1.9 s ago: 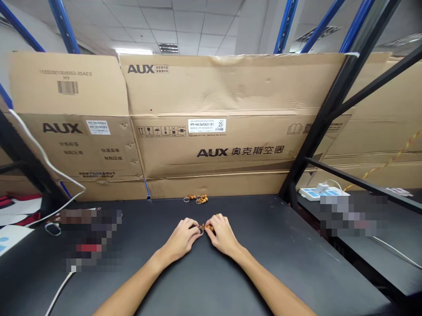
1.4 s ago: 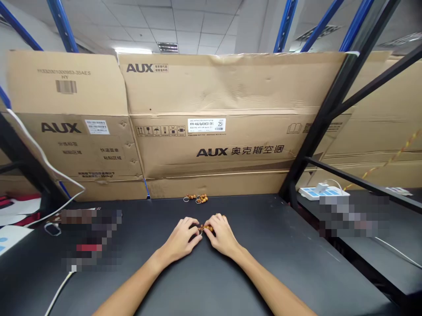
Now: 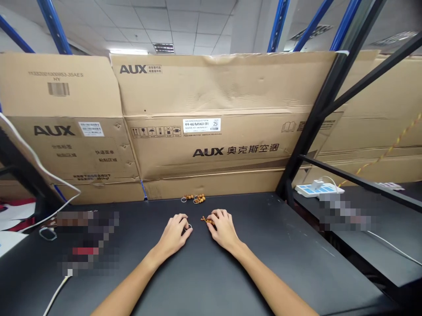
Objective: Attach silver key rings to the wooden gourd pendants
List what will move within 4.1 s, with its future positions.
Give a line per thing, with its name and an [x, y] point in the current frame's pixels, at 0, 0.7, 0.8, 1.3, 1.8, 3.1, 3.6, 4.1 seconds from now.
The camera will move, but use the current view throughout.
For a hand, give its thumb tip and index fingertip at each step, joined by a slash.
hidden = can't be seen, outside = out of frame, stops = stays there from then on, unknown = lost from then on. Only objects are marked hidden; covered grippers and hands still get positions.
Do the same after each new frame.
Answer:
silver key ring: [189, 226] hidden hidden hidden [176, 213] stops
silver key ring: [183, 199] [183, 199] [183, 199] [189, 210] [194, 230] stops
wooden gourd pendant: [207, 220] [215, 213] [215, 213] [218, 213] [222, 212] stops
wooden gourd pendant: [190, 197] [190, 197] [190, 197] [192, 204] [204, 229] [201, 227] [203, 226] [205, 225]
left hand: [191, 227]/[188, 231] [195, 215]/[192, 209] [195, 218]/[193, 211] [195, 222]/[194, 212] [195, 235]/[193, 236] [195, 233]/[194, 238] [194, 233]/[196, 240] [195, 234]/[198, 242]
right hand: [210, 222]/[209, 221] [211, 220]/[207, 215] [211, 221]/[207, 216] [209, 222]/[205, 217] [203, 229]/[201, 230] [203, 228]/[202, 230] [204, 227]/[203, 229] [206, 225]/[205, 227]

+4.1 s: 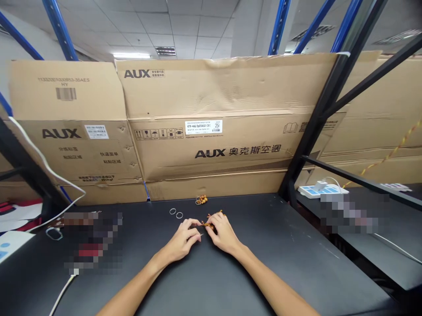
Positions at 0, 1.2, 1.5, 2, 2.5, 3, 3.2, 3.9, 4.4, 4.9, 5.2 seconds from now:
silver key ring: [199, 232] [178, 222] stops
silver key ring: hidden [204, 223] [199, 230] [195, 234] [195, 234] [195, 233] [196, 233] [187, 223] [181, 216] stops
silver key ring: [198, 203] [198, 203] [198, 203] [198, 203] [198, 203] [198, 203] [198, 203] [200, 212] [199, 235] stops
wooden gourd pendant: [208, 226] [218, 216] [221, 213] stops
wooden gourd pendant: [203, 201] [203, 224] [206, 227] [205, 229] [205, 232] [206, 230] [212, 221] [211, 218] hidden hidden hidden
wooden gourd pendant: hidden [198, 202] [198, 202] [198, 202] [198, 202] [198, 202] [198, 202] [202, 207] [205, 231] [204, 232] hidden
left hand: [197, 235]/[200, 242] [198, 235]/[203, 226] [198, 235]/[199, 236] [199, 236]/[196, 240] [199, 236]/[196, 242] [199, 237]/[200, 242] [197, 235]/[198, 238] [202, 223]/[203, 217] [203, 238]/[199, 239] [201, 238]/[199, 241] [200, 237]/[201, 239]
right hand: [208, 226]/[207, 228] [208, 228]/[203, 216] [207, 228]/[204, 227] [206, 229]/[204, 230] [205, 231]/[202, 231] [206, 230]/[204, 230] [212, 222]/[210, 222] [215, 221]/[209, 214] [204, 231]/[203, 233] stops

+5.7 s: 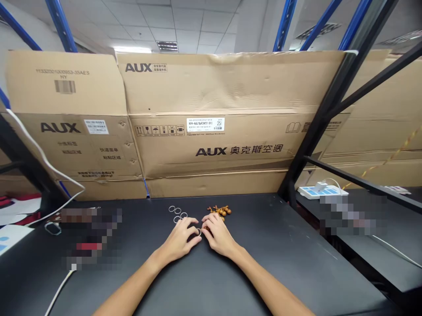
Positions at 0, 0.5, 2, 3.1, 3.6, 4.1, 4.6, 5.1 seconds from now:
silver key ring: [198, 232] [199, 232] [200, 230] hidden hidden hidden hidden [192, 225]
left hand: [199, 236]/[200, 237] [197, 234]/[199, 238] [201, 240]/[202, 244] [195, 233]/[197, 220] [195, 233]/[196, 220] [195, 233]/[197, 220] [194, 230]/[192, 218] [194, 231]/[197, 223]
right hand: [204, 229]/[202, 231] [204, 228]/[203, 229] [208, 228]/[206, 231] [201, 232]/[199, 219] unknown

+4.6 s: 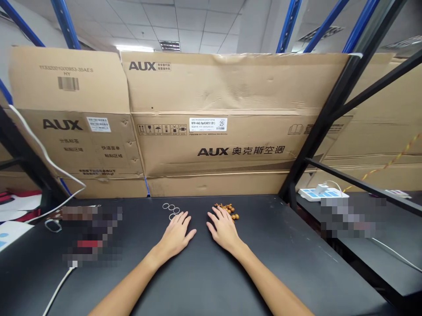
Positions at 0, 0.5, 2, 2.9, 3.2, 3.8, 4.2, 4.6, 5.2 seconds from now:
silver key ring: hidden [192, 225] [198, 228] [198, 229] stops
left hand: [194, 230]/[193, 217] [194, 231]/[197, 222] [196, 227]/[198, 232] [198, 229]/[198, 235] [198, 229]/[198, 236] [197, 227]/[198, 234] [198, 227]/[198, 234] [199, 229]/[199, 236] [199, 234]/[196, 238]
right hand: [210, 222]/[208, 213] [213, 227]/[203, 217] [208, 229]/[205, 231] [205, 228]/[204, 230] [204, 228]/[204, 230] [202, 232]/[201, 233] stops

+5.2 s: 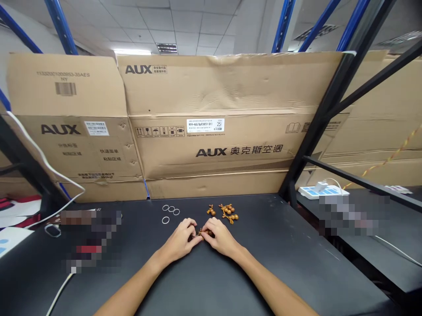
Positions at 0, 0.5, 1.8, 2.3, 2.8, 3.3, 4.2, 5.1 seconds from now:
silver key ring: [176, 212] [176, 212] [176, 212] [176, 212] [176, 212] [176, 212] [194, 223] [194, 227]
silver key ring: [198, 233] [198, 235] [198, 232] [196, 204] stops
wooden gourd pendant: [211, 211] [211, 211] [211, 211] [211, 211] [211, 211] [211, 211] [207, 213] [204, 227]
wooden gourd pendant: [206, 233] [205, 234] [205, 231] [202, 203] stops
left hand: [200, 236]/[196, 240] [199, 234]/[197, 241] [198, 234]/[196, 239] [198, 234]/[198, 224] [198, 234]/[198, 222] [198, 234]/[198, 222] [196, 231]/[199, 224] [195, 229]/[197, 230]
right hand: [203, 233]/[203, 235] [202, 234]/[202, 235] [204, 229]/[203, 231] [202, 233]/[200, 223] [202, 232]/[201, 219] [202, 233]/[201, 220] [209, 224]/[206, 220] [209, 228]/[203, 226]

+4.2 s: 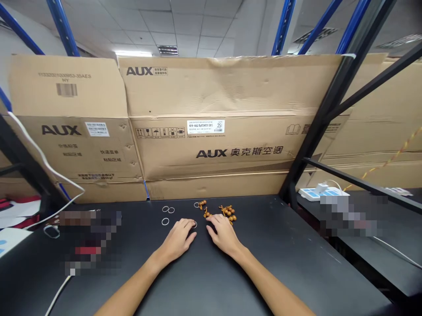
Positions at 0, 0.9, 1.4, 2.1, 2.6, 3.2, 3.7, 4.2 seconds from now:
silver key ring: [194, 225] [194, 229] [194, 226] [197, 227] [197, 229] stops
wooden gourd pendant: [207, 214] [204, 228] [205, 231] [204, 234] stops
left hand: [196, 233]/[199, 226] [195, 230]/[197, 231] [192, 224]/[196, 228] [196, 229]/[198, 228] [198, 231]/[200, 231] [197, 230]/[199, 235] [197, 233]/[198, 239] [198, 233]/[197, 241]
right hand: [209, 226]/[206, 221] [210, 230]/[203, 228] [210, 233]/[203, 230] [205, 233]/[200, 234] [205, 231]/[202, 232] [206, 229]/[203, 231] [206, 231]/[202, 233] [204, 233]/[200, 234]

